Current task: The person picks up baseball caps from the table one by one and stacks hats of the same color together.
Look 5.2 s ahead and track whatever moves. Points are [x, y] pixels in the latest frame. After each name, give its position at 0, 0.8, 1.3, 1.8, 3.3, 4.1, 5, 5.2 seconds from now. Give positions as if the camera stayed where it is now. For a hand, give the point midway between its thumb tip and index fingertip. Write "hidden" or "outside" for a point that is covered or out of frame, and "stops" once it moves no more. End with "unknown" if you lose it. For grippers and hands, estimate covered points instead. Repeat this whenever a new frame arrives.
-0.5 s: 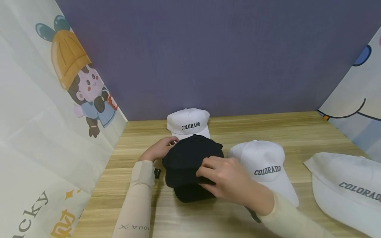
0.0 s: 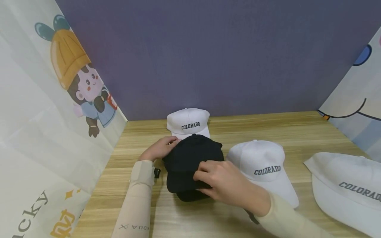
black baseball cap: [192, 162] [192, 166] [193, 167] [194, 168] [186, 169] stops
left hand: [182, 144] [186, 146] [186, 150] [188, 150] [176, 147] [195, 139] [275, 210] [272, 205]
right hand: [198, 187] [201, 194] [203, 196] [203, 198] [189, 204] [223, 155] [247, 136] [247, 136]

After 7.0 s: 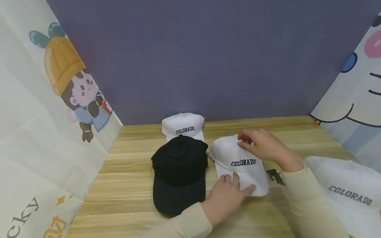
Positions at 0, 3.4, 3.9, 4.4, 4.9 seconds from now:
white Colorado baseball cap: [239, 164] [222, 161] stops
white Colorado baseball cap: [183, 128] [176, 127] [177, 126] [183, 123] [189, 120]
right hand: [241, 143] [196, 125] [195, 122] [200, 117] [207, 116]

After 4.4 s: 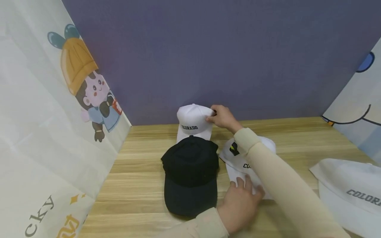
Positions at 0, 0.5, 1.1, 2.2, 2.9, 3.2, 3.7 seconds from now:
white Colorado baseball cap: [194, 124] [200, 121] [206, 120] [218, 117] [233, 111] [239, 113] [244, 116]
left hand: [260, 197] [260, 197] [260, 196] [260, 198] [259, 198] [260, 198] [263, 188]
right hand: [211, 119] [218, 117] [225, 119] [240, 117] [260, 107] [270, 105] [275, 103]

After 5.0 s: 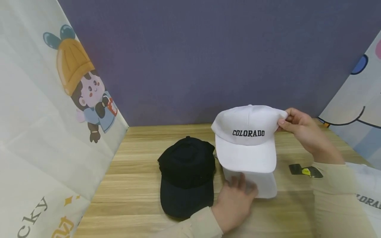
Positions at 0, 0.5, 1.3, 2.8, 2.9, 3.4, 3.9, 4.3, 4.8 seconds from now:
white Colorado baseball cap: [255, 180] [256, 183] [261, 185] [261, 185] [261, 185] [261, 185] hidden hidden hidden
white Colorado baseball cap: [247, 136] [249, 140] [249, 146] [246, 154] stops
right hand: [282, 120] [283, 124] [278, 128] [271, 140] [271, 141] [270, 142] [268, 144] stops

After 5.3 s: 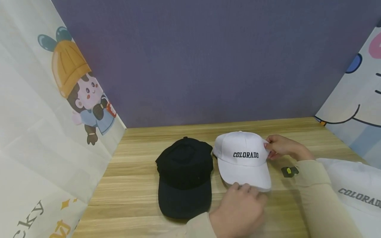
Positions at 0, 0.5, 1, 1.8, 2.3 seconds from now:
left hand: [263, 210] [258, 199] [260, 203] stops
right hand: [267, 148] [268, 148] [267, 148] [270, 142] [288, 134]

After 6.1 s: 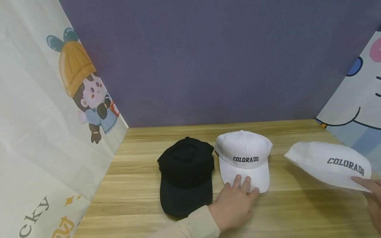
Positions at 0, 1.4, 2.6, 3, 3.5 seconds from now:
white Colorado baseball cap: hidden [287, 118] [277, 117] [271, 121] [265, 123]

